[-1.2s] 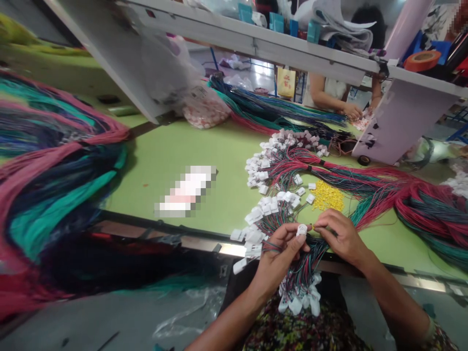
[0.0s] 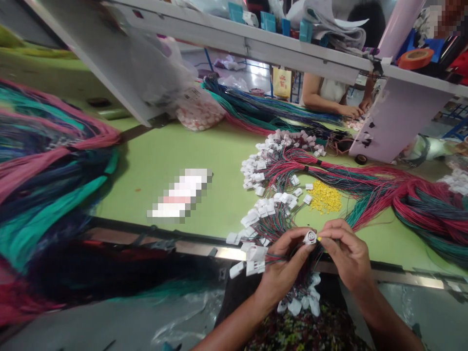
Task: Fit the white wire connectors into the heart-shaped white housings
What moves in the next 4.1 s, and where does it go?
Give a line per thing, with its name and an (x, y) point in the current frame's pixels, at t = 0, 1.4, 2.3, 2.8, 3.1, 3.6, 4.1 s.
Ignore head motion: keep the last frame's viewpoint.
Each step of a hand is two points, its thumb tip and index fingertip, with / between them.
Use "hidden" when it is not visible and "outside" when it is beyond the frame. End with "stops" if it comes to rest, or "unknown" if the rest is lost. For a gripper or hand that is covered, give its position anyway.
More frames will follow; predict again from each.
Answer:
white wire connector: (311, 237) (315, 243) (313, 232) (278, 254) (283, 257) (273, 250) (266, 249)
white wire connector: hidden hidden hidden (332, 261) (328, 259) (315, 241) (309, 237)
left hand: (311, 246)/(312, 235) (315, 248)/(320, 240) (316, 231)/(326, 227) (329, 268)/(332, 257) (334, 271)/(335, 264) (323, 248)/(321, 239) (314, 241)/(314, 237)
right hand: (323, 239)/(317, 239) (320, 242)/(319, 242) (327, 262)/(322, 249) (336, 264)/(333, 258) (334, 256)/(328, 250) (325, 215)/(322, 219) (327, 227)/(322, 232)

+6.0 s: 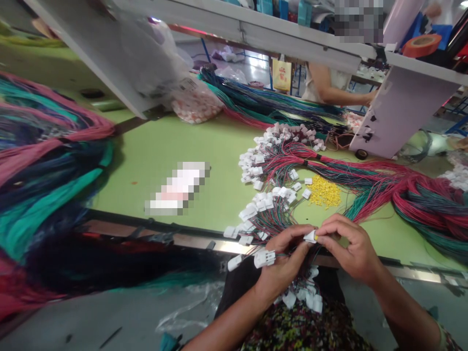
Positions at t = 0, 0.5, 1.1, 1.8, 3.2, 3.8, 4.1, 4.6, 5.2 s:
white wire connector: (265, 257) (267, 260) (270, 230) hidden hidden hidden hidden hidden hidden
white wire connector: hidden hidden hidden (324, 240) (312, 232) (312, 232) (311, 231) (309, 231) (313, 234)
left hand: (310, 241)/(313, 234) (314, 241)/(316, 236) (305, 218)/(310, 215) (323, 253)/(326, 239) (315, 240)/(310, 233) (317, 238)/(310, 232) (316, 238)/(309, 232) (316, 236)/(307, 232) (315, 240)/(311, 232)
right hand: (320, 237)/(316, 239) (316, 238)/(319, 234) (322, 292)/(320, 295) (323, 245)/(323, 240) (334, 205)/(331, 205) (324, 213)/(324, 214) (321, 226)/(318, 227) (320, 231)/(315, 231) (323, 236)/(317, 235)

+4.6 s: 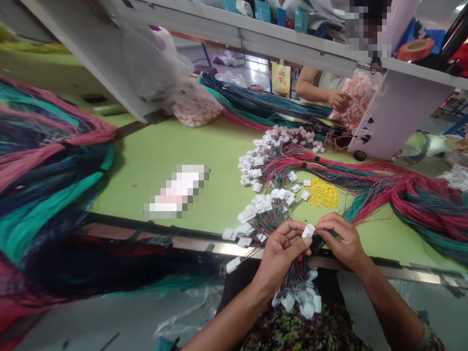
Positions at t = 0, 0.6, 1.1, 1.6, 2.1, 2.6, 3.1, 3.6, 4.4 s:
wire bundle with white connectors: (263, 210) (263, 210) (263, 210) (263, 210) (263, 210) (264, 210) (267, 202) (269, 198) (274, 198)
left hand: (314, 238)/(306, 234) (313, 242)/(309, 233) (311, 244)/(313, 237) (313, 243)/(313, 236) (290, 283)/(301, 271) (266, 265)/(272, 252) (275, 265)/(278, 248) (293, 248)/(298, 260) (277, 217)/(278, 234)
right hand: (319, 232)/(314, 232) (322, 237)/(315, 236) (318, 238)/(317, 236) (316, 238)/(314, 229) (336, 313)/(326, 301) (294, 242)/(296, 233) (298, 231)/(299, 228) (300, 227)/(299, 223) (294, 237)/(295, 233)

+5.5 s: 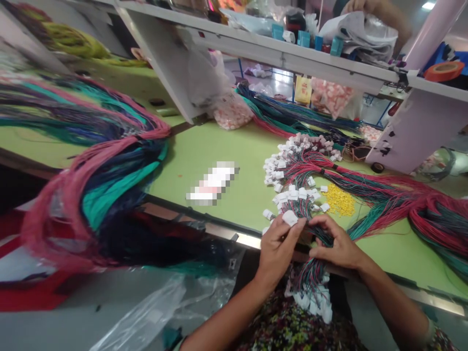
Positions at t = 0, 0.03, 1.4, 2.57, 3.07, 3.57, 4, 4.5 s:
wire bundle with white connectors: (294, 203) (294, 203) (285, 205) (289, 218) (280, 217) (280, 216) (282, 218) (284, 222)
left hand: (303, 222)/(306, 235) (306, 219)/(307, 235) (309, 218)/(302, 218) unknown
right hand: (307, 248)/(308, 226) (306, 250)/(308, 231) (316, 237)/(316, 245) (327, 226)/(323, 223) (331, 223)/(327, 224) (324, 220)/(323, 222) (322, 228)/(320, 227) (328, 233)/(323, 229)

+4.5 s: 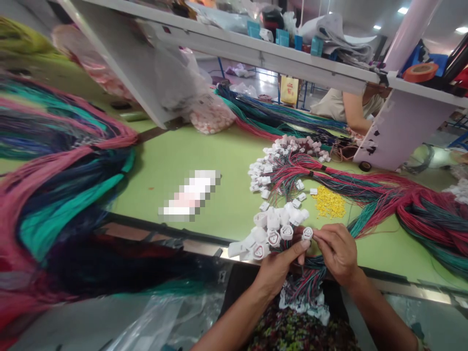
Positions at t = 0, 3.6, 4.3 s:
left hand: (309, 239)/(307, 234) (308, 239)/(294, 247) (306, 233)/(292, 243)
right hand: (319, 237)/(313, 234) (332, 219)/(328, 214) (319, 216)/(316, 221)

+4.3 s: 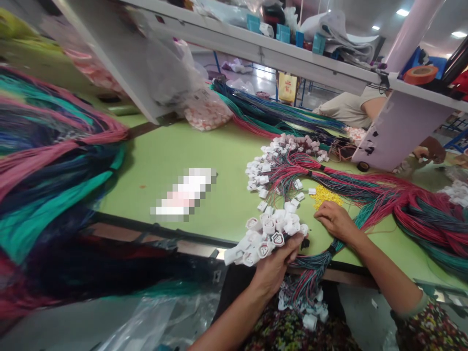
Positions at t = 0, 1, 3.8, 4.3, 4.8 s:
wire bundle with white connectors: (266, 237) (267, 243) (267, 253) stops
left hand: (304, 233)/(290, 244) (306, 240)/(301, 245) (305, 245)/(303, 240) (302, 247)/(297, 235) (303, 249)/(301, 237)
right hand: (317, 216)/(314, 221) (317, 235)/(313, 236) (314, 239)/(313, 239) (313, 241)/(310, 242) (318, 240)/(315, 243)

